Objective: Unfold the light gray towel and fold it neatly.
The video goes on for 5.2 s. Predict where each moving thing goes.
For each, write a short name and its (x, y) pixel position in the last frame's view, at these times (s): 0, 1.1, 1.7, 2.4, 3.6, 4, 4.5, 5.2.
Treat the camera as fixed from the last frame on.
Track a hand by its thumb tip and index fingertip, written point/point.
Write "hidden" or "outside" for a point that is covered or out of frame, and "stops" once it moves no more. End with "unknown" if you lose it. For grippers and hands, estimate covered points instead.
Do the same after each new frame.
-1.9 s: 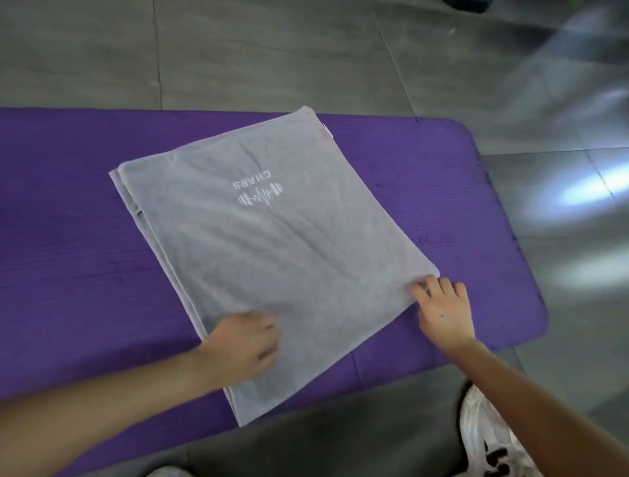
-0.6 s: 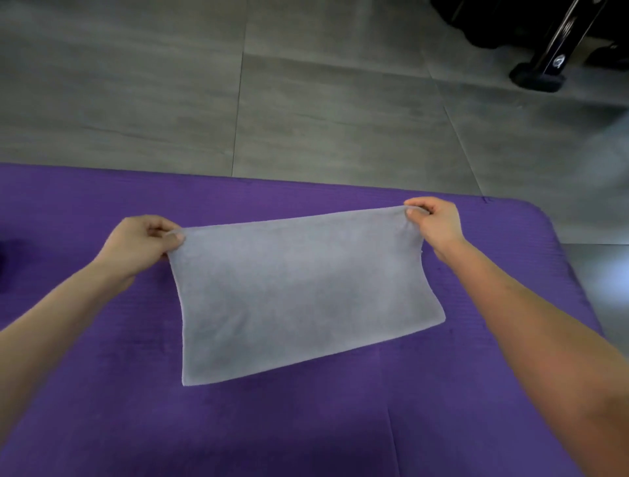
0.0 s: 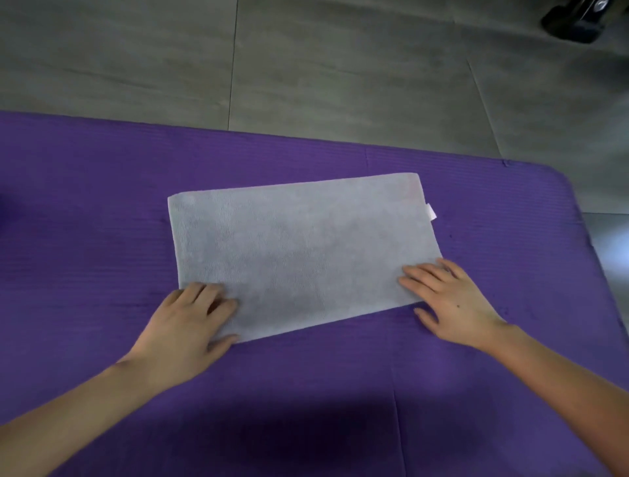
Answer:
light gray towel: (305, 251) (307, 281) (304, 284) (290, 258) (244, 264) (246, 250) (241, 268) (240, 257)
left hand: (230, 336)/(226, 314) (192, 225)/(189, 216) (167, 264)/(157, 281) (190, 186)/(164, 158) (230, 293)/(224, 289) (253, 342)/(252, 285) (222, 349)/(249, 292) (191, 224)/(195, 256)
right hand: (413, 308)/(404, 282) (416, 261)/(414, 261) (417, 252)/(420, 251) (379, 377)/(365, 359) (279, 286)/(285, 282) (274, 261)/(288, 255) (288, 339)/(265, 291) (257, 216)/(281, 222)

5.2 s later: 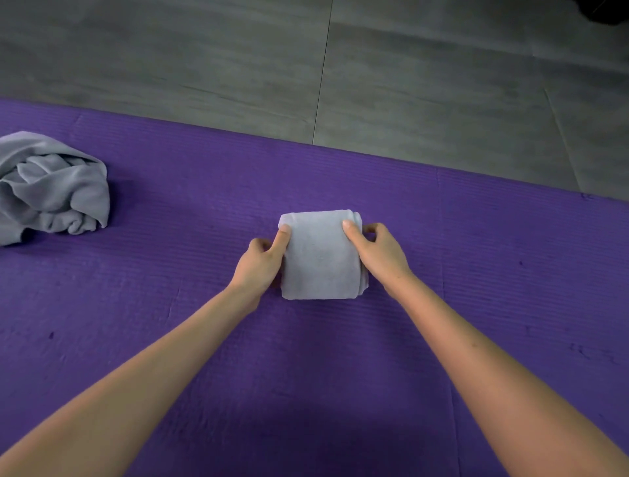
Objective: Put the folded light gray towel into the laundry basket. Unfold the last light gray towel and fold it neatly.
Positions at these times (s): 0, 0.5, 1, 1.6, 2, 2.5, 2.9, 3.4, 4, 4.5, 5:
light gray towel: (322, 255) (327, 250) (352, 320) hidden hidden hidden hidden hidden outside outside outside
left hand: (291, 220)/(284, 249) (301, 224)/(304, 258) (309, 284)/(313, 310) unknown
right hand: (343, 219)/(357, 229) (347, 234)/(347, 257) (381, 288)/(387, 331) unknown

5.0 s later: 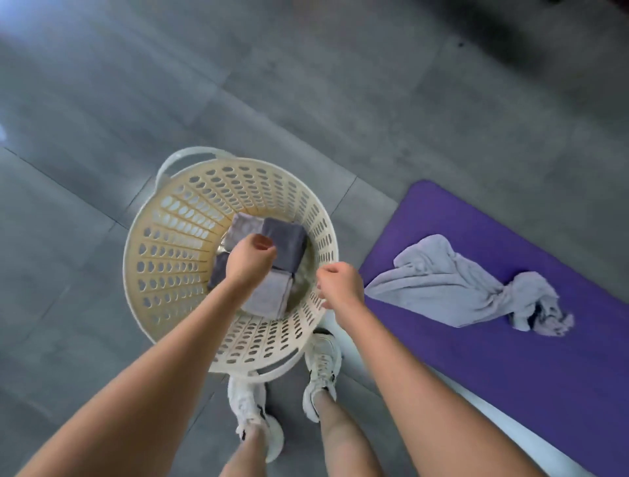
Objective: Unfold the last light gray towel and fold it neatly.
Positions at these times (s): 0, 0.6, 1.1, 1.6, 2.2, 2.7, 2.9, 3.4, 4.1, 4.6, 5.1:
light gray towel: (464, 290) (464, 290) (464, 290) (464, 290) (474, 291) (475, 297) (519, 323) (614, 406) (601, 411) outside (580, 383)
left hand: (272, 249)/(276, 243) outside unknown
right hand: (319, 274)/(315, 281) outside outside outside (569, 337)/(576, 324) (593, 363)/(596, 362) outside outside outside outside outside

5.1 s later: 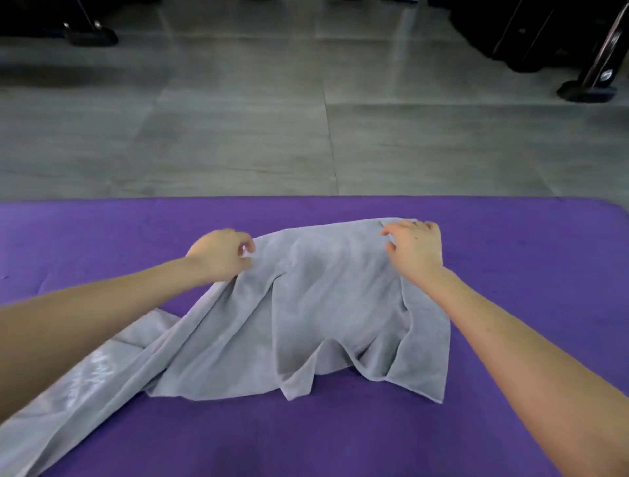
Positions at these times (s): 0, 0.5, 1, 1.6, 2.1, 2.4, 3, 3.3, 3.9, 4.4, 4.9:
light gray towel: (260, 325) (281, 341) (276, 341) (262, 299) (289, 293) (281, 289) (278, 307) (270, 304) (235, 342) (233, 342) (266, 315)
left hand: (252, 255)/(252, 251) (112, 399)/(103, 384) (24, 443)/(16, 454) outside (22, 314)/(30, 305) outside outside outside (220, 303)/(234, 287) (317, 314)/(331, 302) (351, 343)/(362, 320)
right hand: (391, 239)/(384, 230) (183, 312)/(182, 308) (162, 331)/(165, 332) (173, 189)/(170, 184) (150, 390)/(158, 363) (148, 332)/(145, 340) (170, 472)/(165, 434) (142, 459)/(132, 453) (392, 340)/(400, 331) (429, 371)/(440, 379) (489, 365)/(498, 358)

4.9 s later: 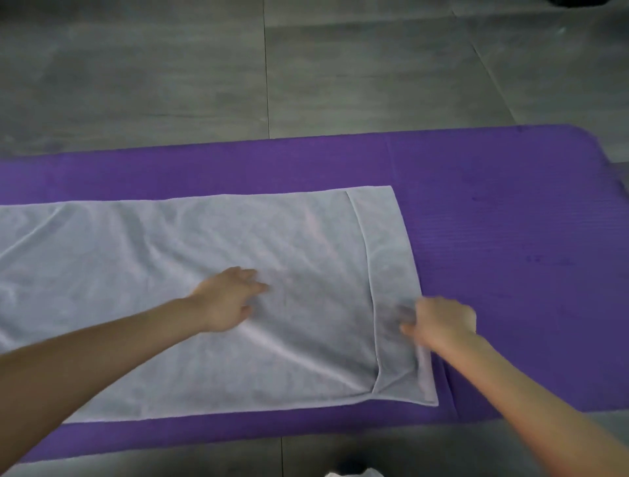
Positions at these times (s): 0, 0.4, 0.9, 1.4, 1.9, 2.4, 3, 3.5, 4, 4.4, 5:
light gray towel: (197, 275) (249, 314) (263, 307) (227, 291) (244, 262) (299, 301) (267, 262) (246, 285) (195, 283) (195, 283) (173, 276)
left hand: (256, 301)/(275, 277) (281, 239)/(281, 218) (303, 237)/(302, 218) (356, 345)/(371, 332) (344, 219)/(345, 230) (354, 181)/(354, 172) (415, 257)/(414, 227) (369, 381)/(402, 368) (241, 312)/(246, 311) outside outside
right hand: (403, 315)/(417, 306) (381, 189)/(394, 183) (368, 217)/(389, 220) (361, 246)/(371, 252) (414, 306)/(429, 296) (420, 322)/(428, 315) (407, 327)/(429, 300) (430, 360)/(430, 332) (343, 272)/(345, 256) (156, 303)/(152, 286) outside

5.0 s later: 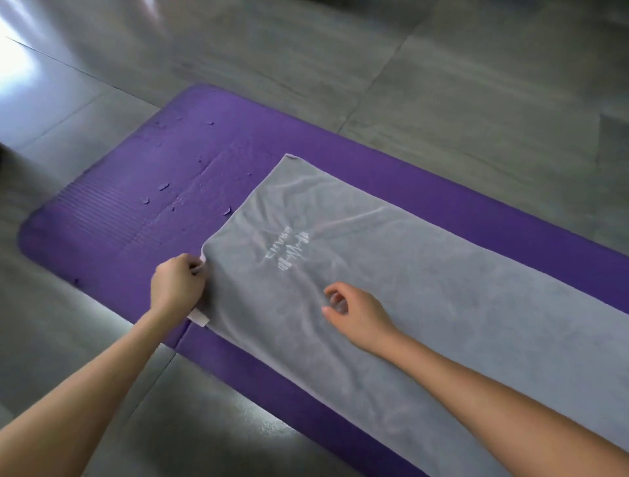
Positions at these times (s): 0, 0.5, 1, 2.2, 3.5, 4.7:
light gray towel: (432, 320) (458, 333) (437, 353) (530, 388) (578, 433) outside
left hand: (198, 266)/(201, 274) (316, 216)/(320, 216) (355, 191)/(350, 177) outside (506, 270)/(484, 275) outside
right hand: (322, 306)/(324, 293) (341, 323)/(345, 332) (345, 343)/(354, 345) outside outside outside

